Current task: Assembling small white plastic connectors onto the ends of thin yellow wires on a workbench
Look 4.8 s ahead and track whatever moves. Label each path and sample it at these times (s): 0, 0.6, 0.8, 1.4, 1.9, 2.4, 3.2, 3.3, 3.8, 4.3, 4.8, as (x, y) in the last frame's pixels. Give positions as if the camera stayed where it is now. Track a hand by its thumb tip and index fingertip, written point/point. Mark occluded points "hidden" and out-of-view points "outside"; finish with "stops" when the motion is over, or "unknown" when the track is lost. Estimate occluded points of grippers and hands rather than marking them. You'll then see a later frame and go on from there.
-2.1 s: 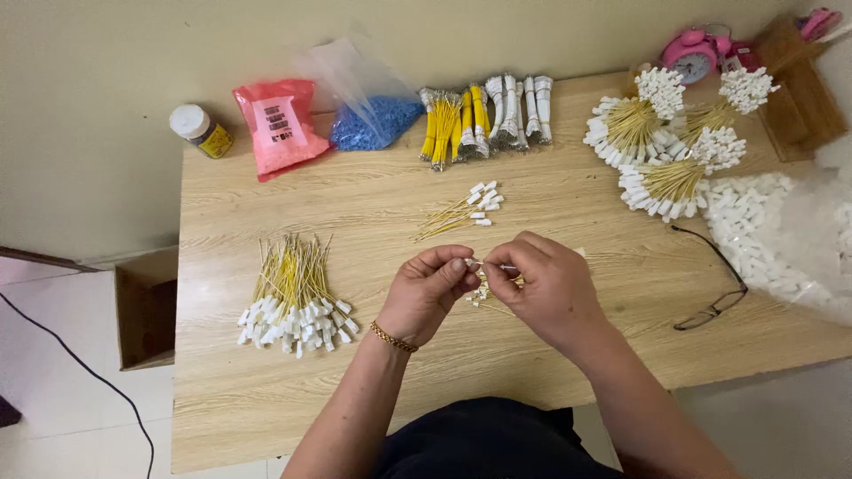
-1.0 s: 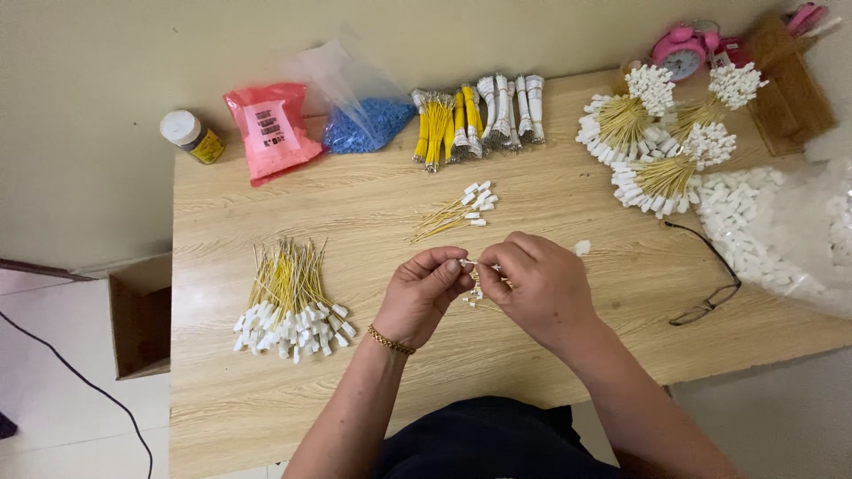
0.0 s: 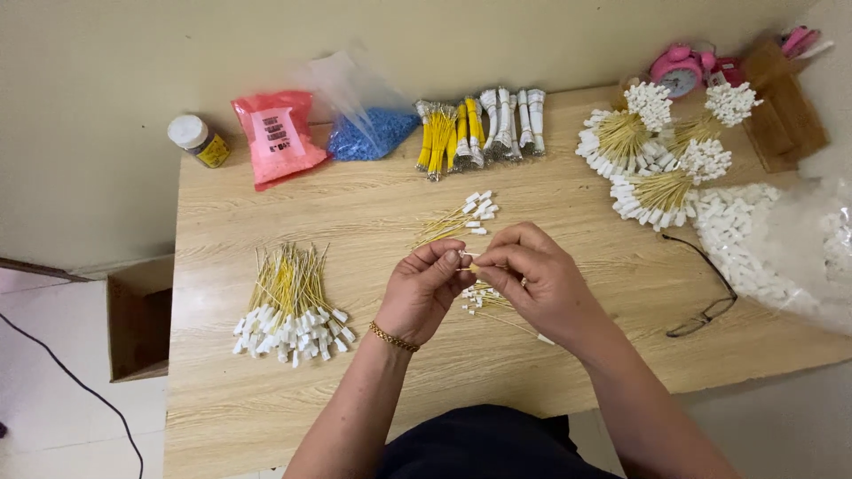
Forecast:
yellow and white wire with white plug: (509, 295) (516, 276) (513, 277) (507, 284) (517, 283) hidden hidden hidden hidden hidden hidden
yellow and white wire with white plug: hidden hidden hidden hidden (452, 235) (471, 235) (490, 248) (488, 256) (507, 283) (511, 297) (514, 301)
tiny white connector: (465, 258) (472, 263) (473, 266) (477, 278) hidden hidden hidden hidden hidden hidden hidden
left hand: (456, 254)/(461, 246) (462, 262)/(469, 253) (466, 265)/(471, 255) (471, 278)/(474, 272) (469, 248)/(466, 237) (477, 239)/(474, 237) (432, 268)/(435, 268) (435, 272)/(438, 273) (448, 286)/(447, 286) (401, 323)/(399, 317) (423, 301)/(416, 283)
right hand: (483, 264)/(480, 265) (489, 264)/(497, 267) (493, 264)/(498, 272) (487, 276)/(492, 277) (490, 293)/(494, 288) (505, 242)/(511, 225) (543, 237)/(535, 223) (514, 244)/(519, 217) (472, 261)/(466, 268) (467, 290)/(465, 285) (466, 285)/(464, 305)

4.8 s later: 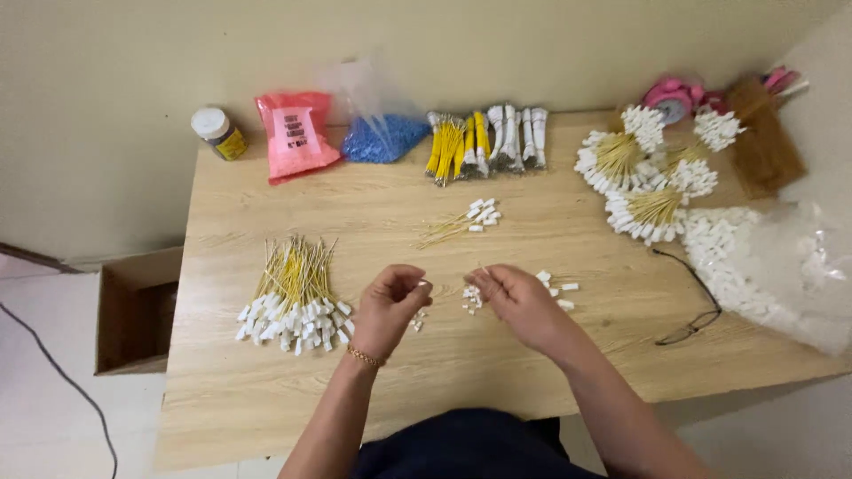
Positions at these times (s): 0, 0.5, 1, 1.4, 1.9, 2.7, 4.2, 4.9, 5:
yellow and white wire with white plug: (519, 287) (530, 285) (499, 273) (508, 271) (515, 269) stops
tiny white connector: (423, 282) (478, 273) (441, 259) (449, 257) (460, 256) (465, 266) (466, 267) stops
left hand: (430, 291)/(424, 274) (475, 277)/(473, 277) (435, 263)/(441, 249) (441, 256)/(451, 249) (454, 262)/(457, 246) (466, 270)/(466, 257) (461, 273)/(463, 259) (467, 274)/(468, 262) (468, 273)/(469, 262)
right hand: (476, 271)/(471, 291) (492, 267)/(487, 283) (472, 278)/(474, 251) (474, 263)/(473, 262) (480, 262)/(480, 265) (483, 263)/(485, 269) (485, 264)/(491, 269) (488, 260)/(498, 272) (488, 262)/(497, 274)

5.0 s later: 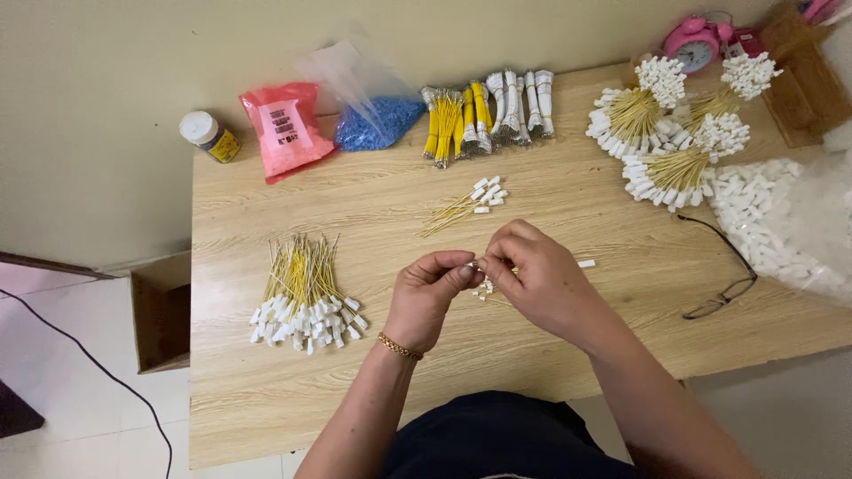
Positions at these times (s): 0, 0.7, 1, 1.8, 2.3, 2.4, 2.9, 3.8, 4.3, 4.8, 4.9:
yellow and white wire with white plug: hidden hidden (454, 218) (507, 219) (511, 292) (513, 290) (525, 281) (531, 270) (525, 276) stops
left hand: (469, 269)/(469, 256) (468, 257)/(465, 243) (469, 220)/(461, 215) (455, 248)/(456, 249) (461, 268)/(459, 267) (461, 271)/(458, 270) (437, 311)/(433, 299) (469, 259)/(472, 250) (470, 261)/(479, 258) stops
right hand: (485, 260)/(496, 272) (490, 280)/(499, 279) (495, 289)/(499, 277) (552, 196)/(550, 192) (469, 259)/(470, 265) (472, 269)/(471, 273) (489, 266)/(491, 266) (496, 267)/(500, 268) stops

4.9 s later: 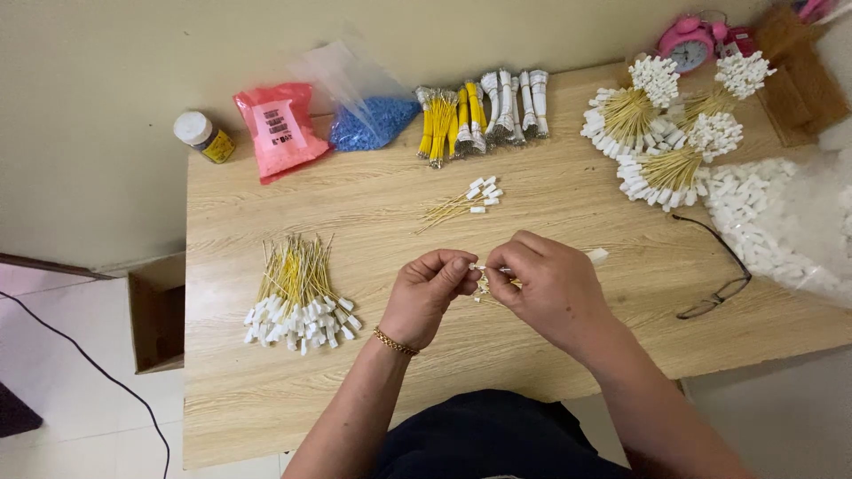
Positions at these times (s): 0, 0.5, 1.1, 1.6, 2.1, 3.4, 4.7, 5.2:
yellow and white wire with white plug: hidden hidden hidden hidden hidden (459, 230) (517, 284) (529, 285)
left hand: (465, 258)/(474, 256) (467, 262)/(475, 261) (462, 249)/(472, 252) (465, 256)/(474, 254) (474, 259)/(480, 259) (466, 239)/(456, 208) (447, 310)/(441, 297) (432, 312)/(427, 312)
right hand: (493, 269)/(495, 273) (495, 268)/(496, 273) (490, 268)/(486, 266) (494, 261)/(500, 270) (492, 259)/(497, 268) (492, 231)/(491, 219) (477, 275)/(476, 275) (489, 280)/(488, 279)

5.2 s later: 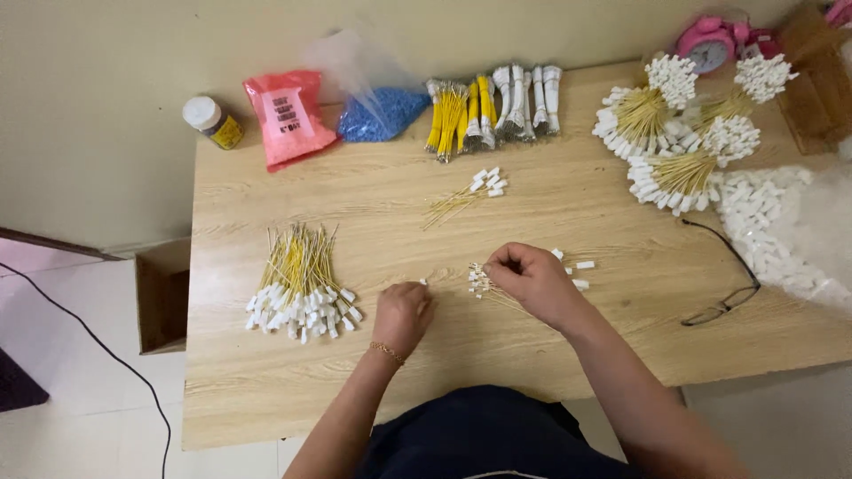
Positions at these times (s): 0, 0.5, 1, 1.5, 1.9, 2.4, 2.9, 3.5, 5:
yellow and white wire with white plug: (530, 281) (521, 276) (520, 276) (517, 278) (515, 280) (511, 280) (513, 276) (516, 268) hidden
left hand: (432, 304)/(428, 305) (476, 269)/(477, 262) (457, 258)/(467, 246) (463, 266)/(471, 256) (465, 268)/(473, 257) (469, 270)/(474, 262) (457, 259)/(467, 249) (460, 261)/(468, 250) (459, 220)/(448, 197)
right hand: (490, 274)/(490, 273) (489, 273)/(492, 271) (488, 270)/(493, 270) (488, 270)/(491, 276) (495, 268)/(497, 276) (484, 270)/(487, 275) (485, 267)/(485, 267) (487, 263)/(491, 265) (496, 250)/(499, 247)

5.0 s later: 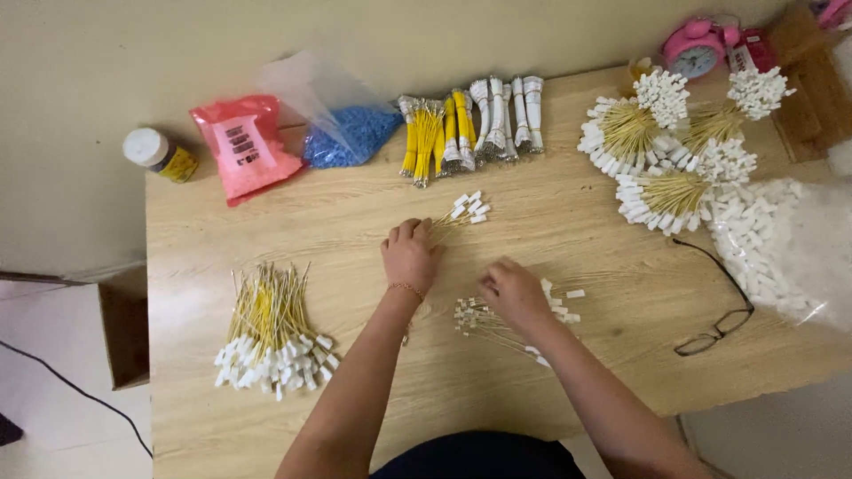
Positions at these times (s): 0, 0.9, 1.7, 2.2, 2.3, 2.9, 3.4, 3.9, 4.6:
yellow and white wire with white plug: hidden (439, 276) (439, 260) (459, 293) (473, 294) (482, 349) (478, 351) (486, 351) (508, 337)
small bunch of yellow wires with white plugs: (450, 218) (437, 268) (423, 292) stops
left hand: (441, 248)/(428, 224) (425, 275)/(428, 274) (403, 293)/(393, 267) (430, 306)/(437, 301) (410, 310)/(414, 303) (426, 337)/(427, 335) (390, 353)/(377, 336) (388, 343)/(382, 342) (453, 330)/(454, 319)
right hand: (482, 285)/(485, 281) (479, 276)/(473, 266) (477, 268)/(476, 256) (499, 298)/(493, 274) (533, 295)/(529, 273) (437, 337)/(436, 335) (434, 345)/(434, 342) (442, 350)/(440, 346) (466, 346)/(468, 341)

